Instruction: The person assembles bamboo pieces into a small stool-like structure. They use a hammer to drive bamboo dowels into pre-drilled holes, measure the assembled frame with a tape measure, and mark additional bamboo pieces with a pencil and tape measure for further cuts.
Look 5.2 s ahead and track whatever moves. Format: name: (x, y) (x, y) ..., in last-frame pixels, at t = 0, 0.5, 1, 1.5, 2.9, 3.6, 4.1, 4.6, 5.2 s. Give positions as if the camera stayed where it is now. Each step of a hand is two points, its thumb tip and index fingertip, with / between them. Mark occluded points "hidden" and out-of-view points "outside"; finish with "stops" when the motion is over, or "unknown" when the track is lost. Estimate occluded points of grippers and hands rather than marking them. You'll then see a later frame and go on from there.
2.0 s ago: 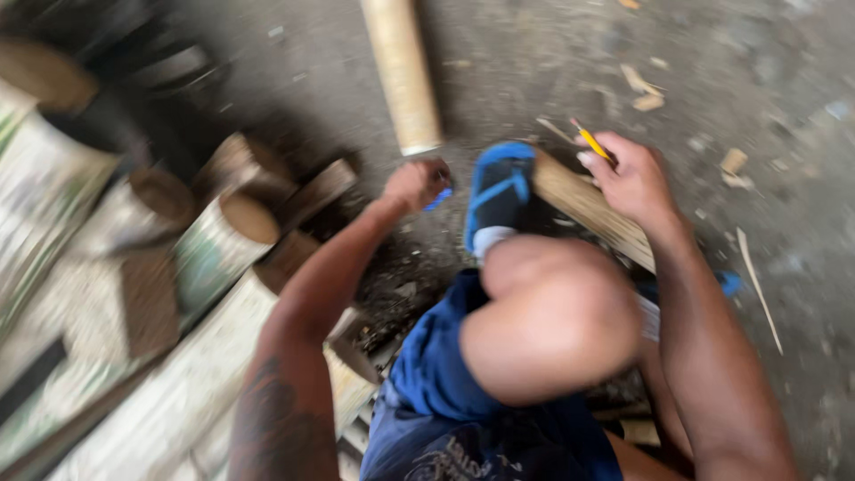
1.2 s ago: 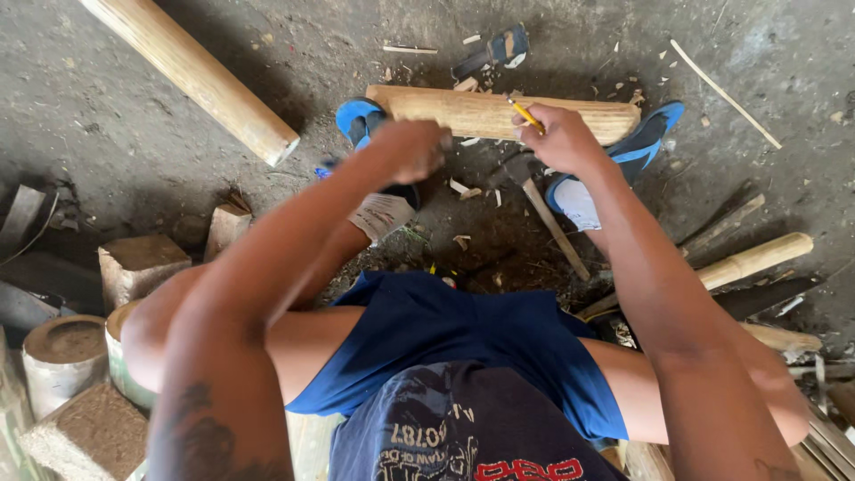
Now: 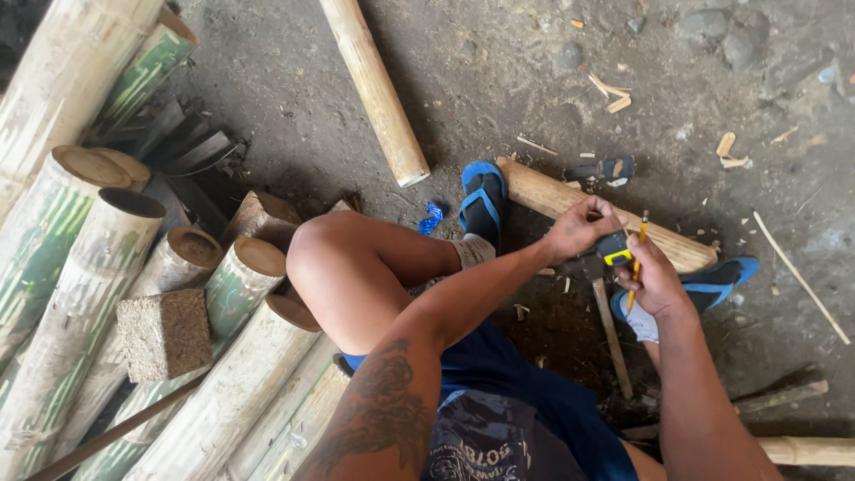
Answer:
yellow pencil: (637, 265) (632, 290) (606, 287) (626, 223) (624, 216) (498, 128) (599, 182) (669, 206) outside
black and yellow tape measure: (613, 250) (604, 276) (554, 282) (494, 170) (405, 176) (410, 167) (496, 176) (560, 207) (563, 206)
thick peeled bamboo piece: (604, 218) (604, 218) (604, 218) (604, 226) (615, 234) (569, 125) stops
thick peeled bamboo piece: (371, 77) (371, 77) (371, 77) (371, 77) (377, 69) (387, 65) (491, 104) (606, 98) (667, 208)
left hand: (621, 221)/(611, 214) (611, 288)/(611, 251) (596, 291)/(581, 276) (510, 151)/(508, 153) (419, 142)/(402, 151) (434, 127)/(425, 138) (504, 128)/(513, 152) (601, 193)/(597, 145) (615, 206)/(629, 177)
right hand: (632, 237)/(620, 241) (622, 260)/(617, 265) (587, 283)/(587, 282) (615, 251)/(631, 213) (610, 246)/(629, 206) (483, 139)/(500, 126) (586, 153)/(578, 171) (633, 223)/(658, 193) (838, 280)/(843, 274)

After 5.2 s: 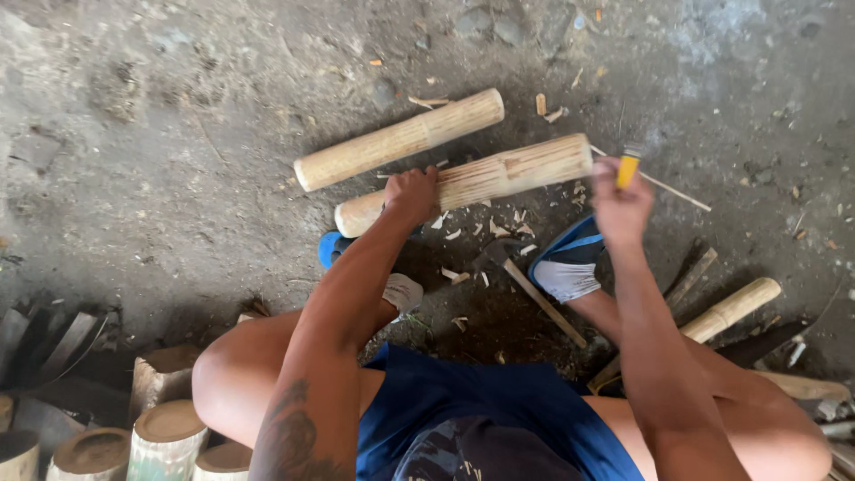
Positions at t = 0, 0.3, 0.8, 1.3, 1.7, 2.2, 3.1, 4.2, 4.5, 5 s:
yellow pencil: (628, 170) (574, 176) (562, 184) (533, 200) (495, 244) (569, 223) (521, 215) (503, 230) (498, 229) (505, 217)
black and yellow tape measure: (399, 223) (406, 219) (421, 237) (438, 256) (453, 273) (401, 250) (411, 246) (406, 249) (406, 248) (346, 239)
thick peeled bamboo piece: (464, 184) (457, 206) (456, 212) (473, 217) (465, 217) stops
left hand: (435, 201)/(432, 172) (441, 201)/(444, 191) (410, 212)/(416, 189) (425, 220)/(425, 203) (485, 253)/(463, 198) (444, 226)/(426, 222) (424, 213)/(418, 209) (424, 220)/(414, 215) (424, 220)/(414, 217) (364, 219)/(347, 211)
right hand: (601, 172)/(603, 164) (553, 188)/(576, 178) (550, 202)/(565, 187) (541, 223)/(539, 199) (479, 244)/(472, 241) (552, 212)/(550, 213) (488, 209)/(492, 209) (474, 221)/(478, 218) (469, 221)/(473, 218) (476, 218)/(481, 219)

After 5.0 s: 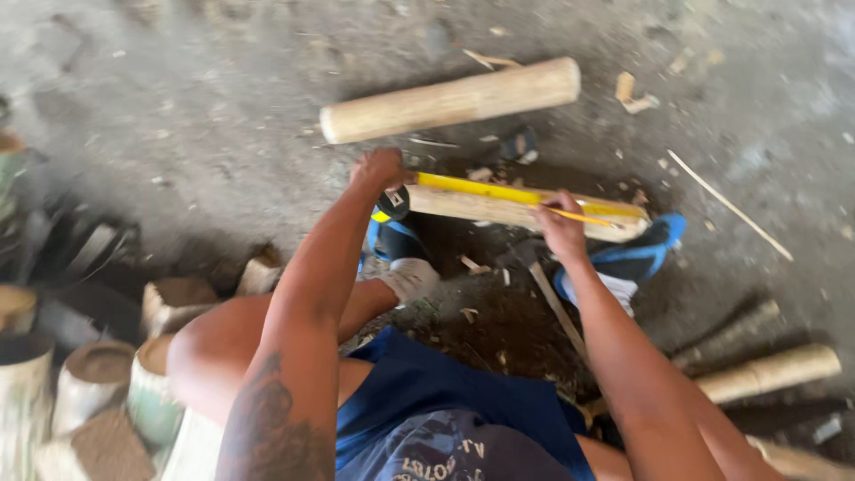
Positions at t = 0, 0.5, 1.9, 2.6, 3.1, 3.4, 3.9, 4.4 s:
yellow pencil: (574, 216) (587, 208) (562, 220) (559, 230) (585, 219) (588, 200) (576, 237) (536, 237)
black and yellow tape measure: (393, 202) (369, 198) (470, 232) stops
left hand: (416, 184)/(400, 170) (390, 177)/(387, 167) (495, 199)/(484, 188) (497, 205)/(477, 190) (499, 206)/(478, 188) (499, 205)/(477, 191) stops
right hand: (541, 209)/(546, 211) (566, 199)/(564, 197) (550, 200)/(555, 200) (552, 202)/(557, 199) (564, 206)/(567, 207) (556, 203)/(563, 205) (546, 218)/(547, 214) (510, 220)/(514, 215)

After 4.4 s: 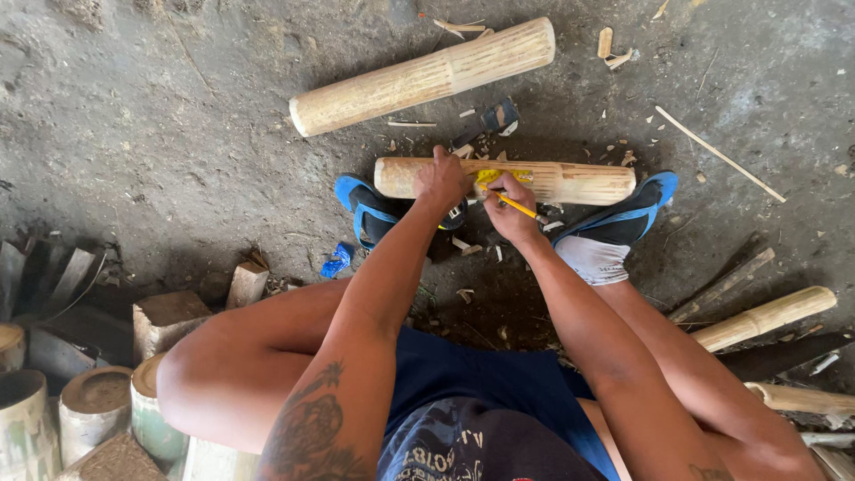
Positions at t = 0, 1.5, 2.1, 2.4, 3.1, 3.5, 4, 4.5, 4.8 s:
yellow pencil: (517, 206) (604, 204) (768, 259) (758, 317) outside (673, 188) (510, 178) (484, 190) (481, 193)
black and yellow tape measure: (453, 214) (462, 260) hidden hidden (455, 247) stops
narrow bamboo tube: (751, 323) (751, 323) (751, 323) (751, 319) (841, 128) (450, 49) (488, 77) (483, 123) (492, 127)
left hand: (475, 180)/(454, 169) (470, 224)/(469, 209) (667, 264)/(675, 261) (682, 277)/(687, 274) (692, 221)/(691, 208) (468, 60)/(451, 33) (506, 123)/(492, 65) (519, 149)/(500, 92) (524, 150)/(514, 100)
right hand: (489, 191)/(492, 186) (578, 189)/(575, 189) (762, 256)/(774, 254) (748, 314)/(771, 323) (813, 165)/(841, 135) (640, 150)/(635, 148) (495, 173)/(505, 138) (484, 155)/(488, 136) (483, 152)/(487, 131)

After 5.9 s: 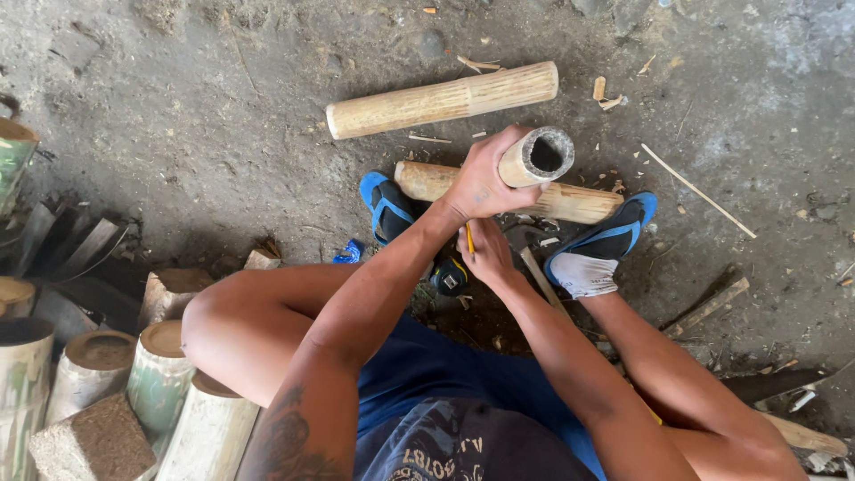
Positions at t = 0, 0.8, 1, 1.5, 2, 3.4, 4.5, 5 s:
yellow pencil: (469, 240) (466, 187) (465, 173) (463, 138) (446, 147) (459, 247) (466, 258) (466, 258)
narrow bamboo tube: (525, 163) (518, 164) (515, 158) (507, 152) (500, 139) (459, 32) (483, 50) (483, 50)
claw hammer with wooden handle: (538, 277) (538, 277) (538, 277) (538, 277) (538, 277) (538, 277) (544, 247) (551, 252)
chisel with dark wrapped handle: (501, 152) (501, 152) (501, 152) (501, 152) (501, 152) (501, 152) (451, 147) (439, 160)
left hand: (540, 187)/(538, 140) (532, 195)/(536, 144) (533, 190)/(536, 138) (530, 186)/(528, 141) (527, 176)/(515, 133) (468, 99)/(445, 99) (473, 148)/(450, 123) (456, 160)/(443, 146)
right hand: (463, 232)/(467, 217) (490, 190)/(500, 171) (490, 185)/(501, 166) (461, 158)/(465, 150) (444, 169)/(449, 165) (474, 251)/(479, 244) (528, 232)/(534, 212) (538, 236)/(538, 239)

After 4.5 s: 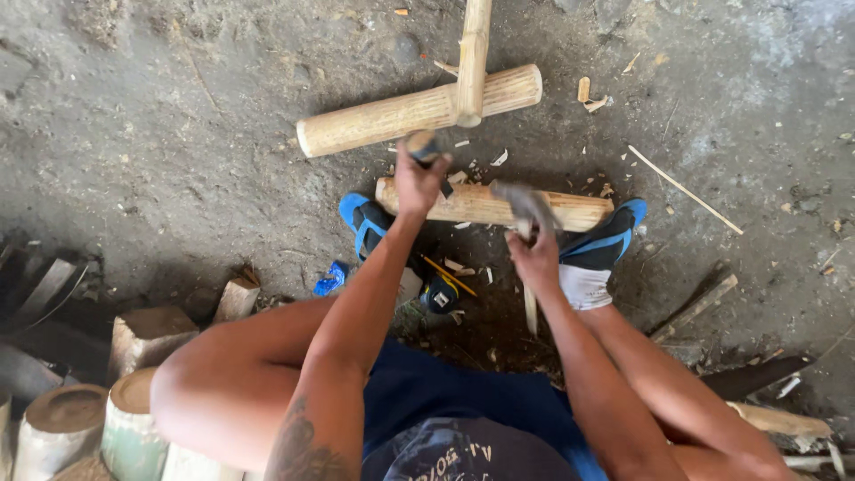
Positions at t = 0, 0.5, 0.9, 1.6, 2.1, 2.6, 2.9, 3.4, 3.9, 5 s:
claw hammer with wooden handle: (528, 254) (533, 258) (536, 246) (451, 189) (409, 186) (408, 191) (376, 150) (494, 162) (533, 250) (578, 268)
chisel with dark wrapped handle: (427, 158) (413, 172) (438, 171) (422, 191) (420, 192) (421, 195) (424, 192) (427, 194) (442, 157) (514, 162)
left hand: (450, 158)/(425, 134) (433, 171)/(419, 157) (455, 178)/(440, 155) (448, 195)/(432, 173) (448, 192)/(430, 168) (449, 192)/(433, 170) (452, 193)/(433, 169) (446, 187)/(432, 177) (458, 165)/(441, 155) (515, 186)/(523, 154)
right hand: (511, 241)/(517, 221) (521, 243)/(521, 246) (525, 228)/(529, 226) (475, 202)/(478, 183) (436, 181)/(440, 175) (434, 183)/(433, 173) (431, 173)/(434, 165) (506, 185)/(516, 178) (518, 237)/(526, 239) (563, 254)/(568, 262)

